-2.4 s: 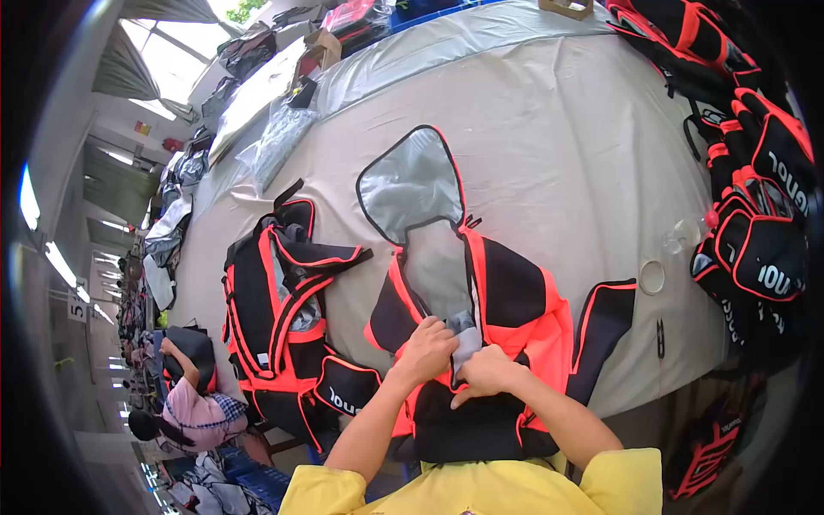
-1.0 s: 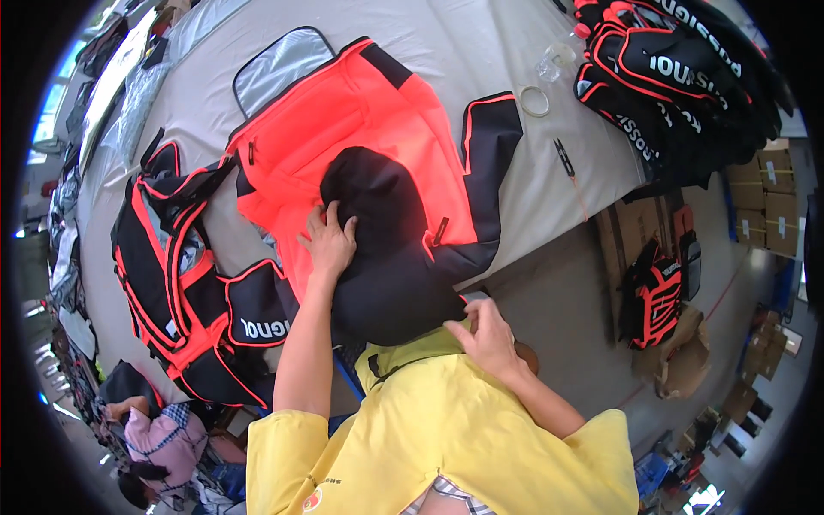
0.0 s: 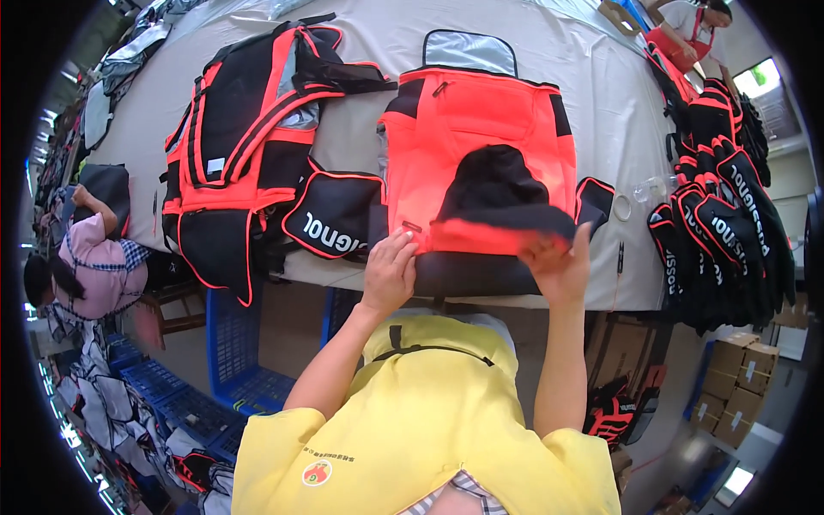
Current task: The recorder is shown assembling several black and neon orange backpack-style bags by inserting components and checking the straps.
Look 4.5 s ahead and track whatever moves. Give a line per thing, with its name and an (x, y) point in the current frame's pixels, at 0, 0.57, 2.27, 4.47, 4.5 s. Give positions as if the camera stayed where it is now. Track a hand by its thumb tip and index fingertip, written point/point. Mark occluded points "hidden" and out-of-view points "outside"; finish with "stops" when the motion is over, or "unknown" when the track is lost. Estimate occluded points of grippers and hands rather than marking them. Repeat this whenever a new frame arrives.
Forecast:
black and neon orange backpack: (242, 148) (242, 148) (242, 148) (385, 182) (374, 198)
left hand: (412, 259)/(414, 245) (325, 261)/(340, 269) unknown
right hand: (591, 230)/(547, 214) (546, 308)/(525, 300) unknown

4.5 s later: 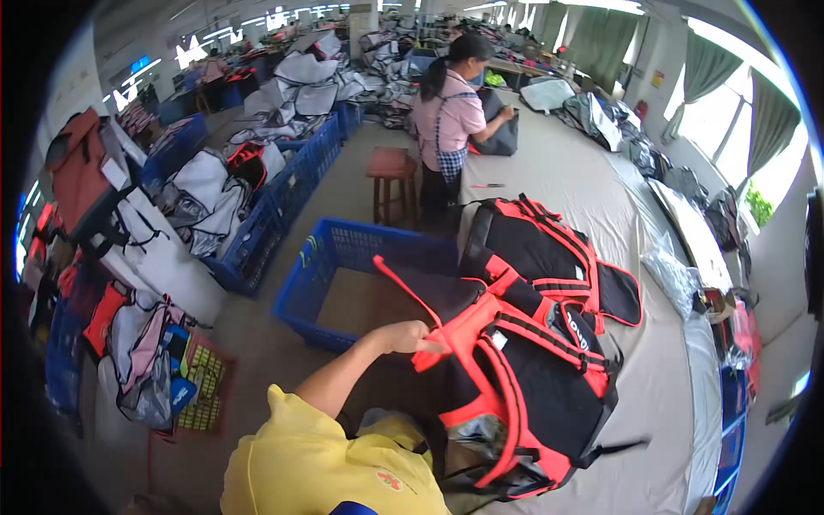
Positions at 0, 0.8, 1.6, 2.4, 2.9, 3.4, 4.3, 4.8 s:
black and neon orange backpack: (518, 386) (561, 435) (535, 441) (535, 441) (549, 432) (548, 416) (552, 427) (547, 425)
left hand: (442, 351)/(415, 355) (584, 242)/(584, 247) (457, 443)/(480, 459) (491, 442)/(512, 431) (504, 388)/(506, 376) (500, 378)/(496, 371) (462, 380)/(477, 382) (450, 382)/(470, 387)
right hand: (569, 508)/(565, 505) outside outside (526, 468)/(542, 468) (543, 368)/(553, 370) (529, 414)/(543, 407) (557, 435)/(565, 451) (553, 419)/(560, 430)

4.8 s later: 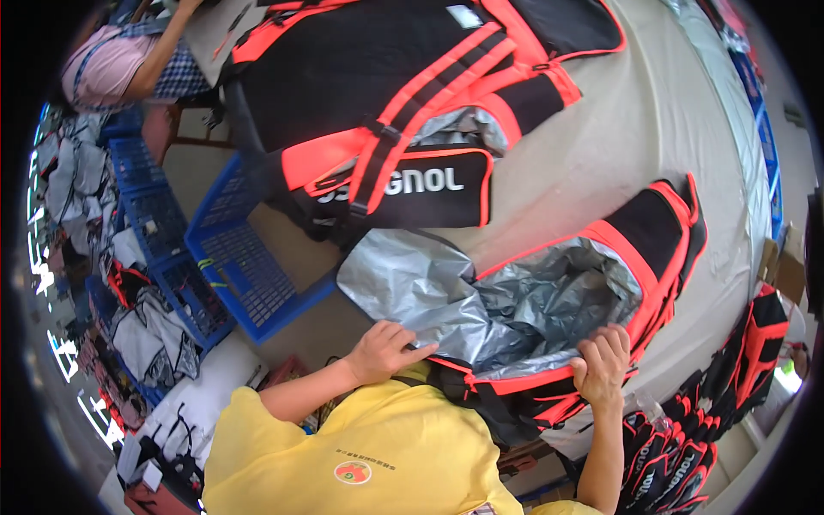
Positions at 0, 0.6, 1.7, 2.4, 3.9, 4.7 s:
black and neon orange backpack: (566, 309) (583, 309) (588, 286) (568, 296) stops
left hand: (409, 355)/(435, 347) (595, 241)/(606, 208) (577, 239)/(596, 206) (562, 220)/(587, 192) (567, 217)/(589, 189) (574, 344)/(573, 301)
right hand: (565, 358)/(583, 347) (528, 305)/(553, 283) (699, 252)/(706, 269) (623, 313)/(626, 316) (644, 311)/(637, 310) (564, 391)/(597, 382)

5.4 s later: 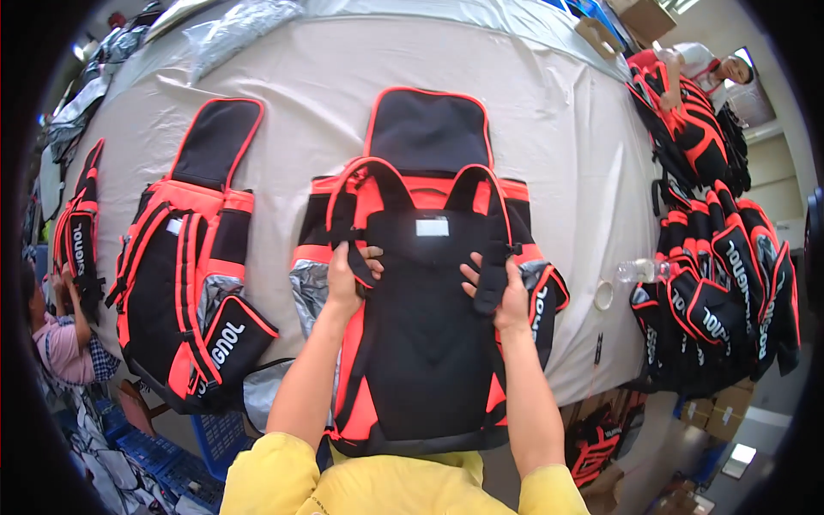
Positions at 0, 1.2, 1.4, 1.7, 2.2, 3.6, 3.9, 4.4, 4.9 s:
black and neon orange backpack: (425, 296) (431, 299) (428, 304) (417, 318) (425, 335) (432, 325) (440, 337) (460, 367) (490, 396)
left hand: (347, 242)/(364, 234) (352, 273)/(374, 253) (355, 297)/(378, 271) (380, 339)/(415, 323) (478, 259)/(479, 259) (380, 434)/(353, 431) (299, 449)/(296, 444) (273, 446)/(208, 455) (345, 440)/(328, 418)
right hand: (513, 257)/(486, 249) (526, 281)/(500, 269) (523, 296)/(497, 284) (468, 330)/(476, 294) (409, 424)/(417, 399) (511, 398)/(513, 375) (538, 384)/(536, 375) (544, 421)/(553, 407) (586, 436)/(599, 419)

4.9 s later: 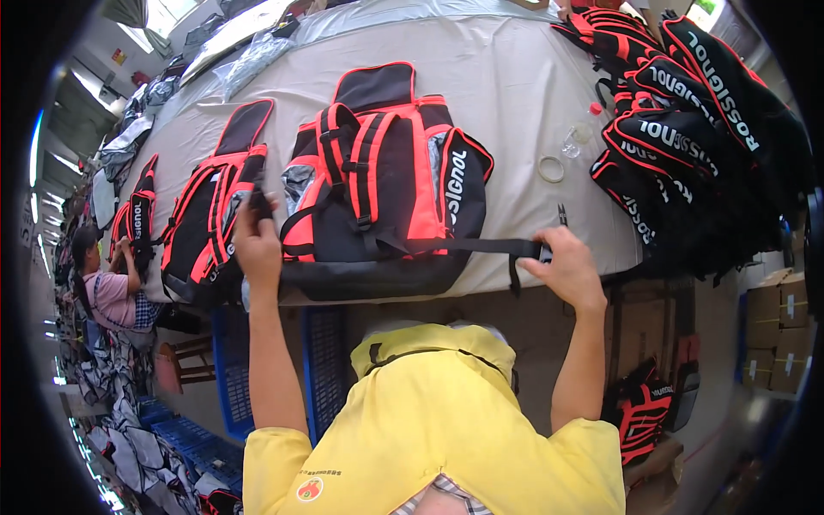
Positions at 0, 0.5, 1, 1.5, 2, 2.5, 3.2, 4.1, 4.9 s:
black and neon orange backpack: (380, 193) (379, 191) (371, 173) (368, 166) (380, 166) (396, 161) (391, 169) (382, 193) (384, 196)
left hand: (268, 218)/(259, 191) (402, 265)/(398, 229) (423, 302)/(419, 255) (414, 302)/(416, 269) (410, 287)/(414, 262) (447, 198)/(431, 203) (423, 193)/(425, 203) (383, 316)/(388, 276) (368, 315)/(369, 273)
right hand: (527, 262)/(538, 240) (478, 227)/(476, 223) (448, 240)/(464, 233) (507, 220)/(509, 222) (493, 247)/(494, 250) (494, 247)/(490, 252) (496, 269)/(490, 277) (513, 268)/(508, 271) (521, 294)/(519, 294)

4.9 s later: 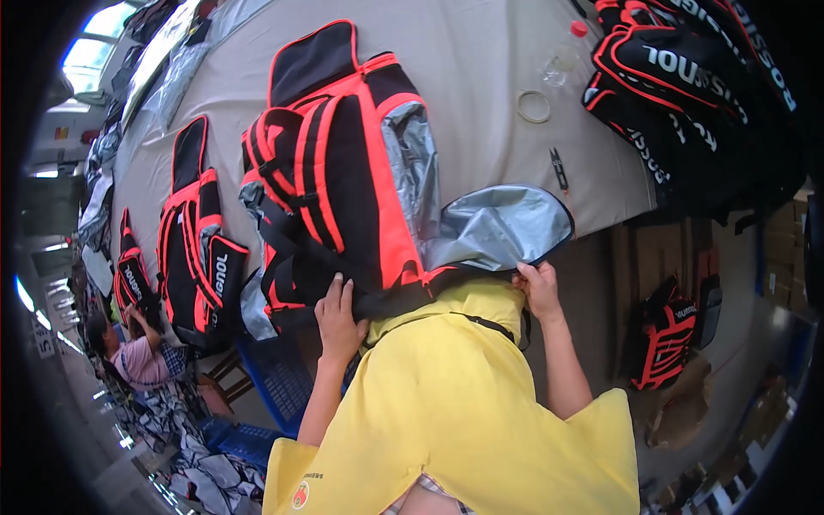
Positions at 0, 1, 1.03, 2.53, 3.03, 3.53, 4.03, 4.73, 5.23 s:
black and neon orange backpack: (337, 200) (364, 185) (366, 187) (368, 177) (260, 152) (301, 179) (301, 179) (301, 179) (318, 175)
left hand: (364, 322)/(350, 283) (313, 205)/(299, 182) (317, 205)/(305, 181) (295, 237)/(294, 225) (389, 296)/(386, 265) (265, 311)/(282, 325) (316, 262)/(280, 247) (310, 272)/(284, 260) (308, 269)/(284, 257)
right hand: (520, 263)/(518, 264) (426, 277)/(427, 259) (429, 279)/(430, 260) (422, 229)/(429, 201) (232, 284)/(195, 259) (374, 285)/(374, 230) (312, 234)/(313, 220) (350, 218)/(344, 202) (398, 223)/(402, 211)

